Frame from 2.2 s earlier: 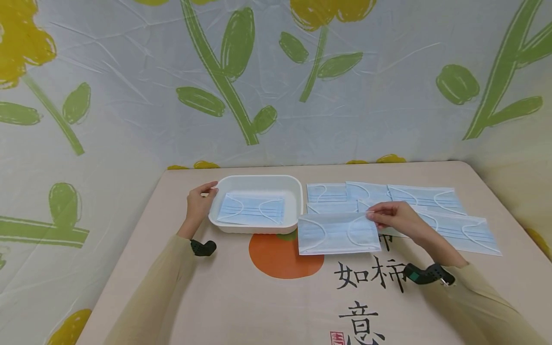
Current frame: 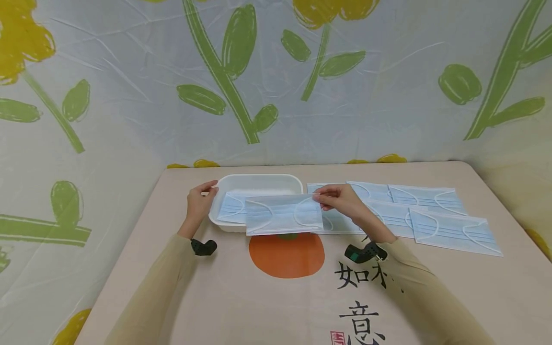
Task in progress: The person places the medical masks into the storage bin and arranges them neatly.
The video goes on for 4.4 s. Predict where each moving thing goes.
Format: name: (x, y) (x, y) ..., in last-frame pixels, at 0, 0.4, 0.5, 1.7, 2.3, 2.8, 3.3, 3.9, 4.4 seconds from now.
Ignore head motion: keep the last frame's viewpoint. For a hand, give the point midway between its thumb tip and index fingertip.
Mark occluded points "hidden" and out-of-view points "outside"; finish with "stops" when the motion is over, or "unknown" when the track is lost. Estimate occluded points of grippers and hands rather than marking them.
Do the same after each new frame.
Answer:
light blue medical mask: (284, 215) (276, 211) (272, 208) (254, 201) (251, 201) (248, 202) (249, 204) stops
right hand: (324, 196) (315, 193) (312, 192) (292, 185) (287, 185) (283, 187) (283, 188) stops

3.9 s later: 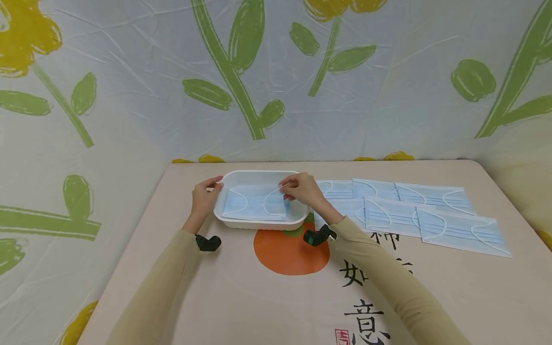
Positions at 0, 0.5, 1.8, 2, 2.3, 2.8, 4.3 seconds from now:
right hand: (289, 188) (289, 188) (299, 185) (304, 186) (312, 186) (327, 190) (380, 210)

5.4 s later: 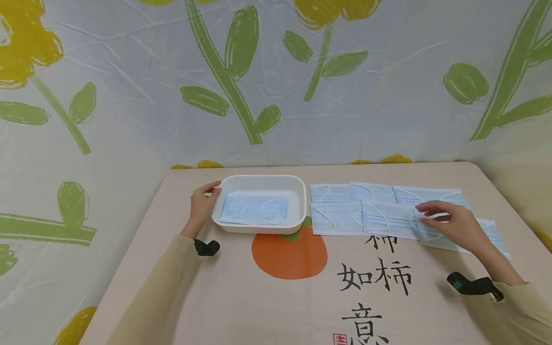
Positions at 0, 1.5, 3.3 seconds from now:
right hand: (429, 215) (490, 213) unknown

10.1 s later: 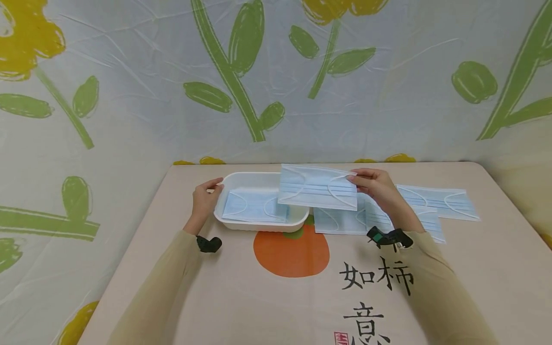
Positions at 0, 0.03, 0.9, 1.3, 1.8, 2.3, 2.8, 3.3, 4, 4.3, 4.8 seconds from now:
light blue medical mask: (318, 187) (316, 187) (291, 191) (281, 193) (269, 194) (264, 196) (257, 197) (255, 200) stops
right hand: (358, 176) (356, 176) (330, 179) (319, 180) (308, 179) (299, 180) (290, 181) (286, 183) (290, 184) (291, 187) (291, 190)

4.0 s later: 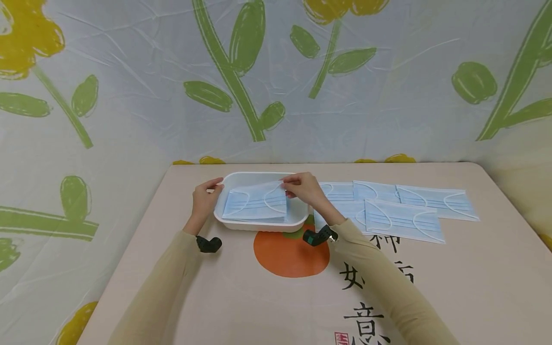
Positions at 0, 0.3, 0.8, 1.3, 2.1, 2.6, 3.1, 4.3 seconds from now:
right hand: (290, 184) (291, 186) (291, 189) (291, 190) (292, 189) (299, 191) (310, 196) (360, 203)

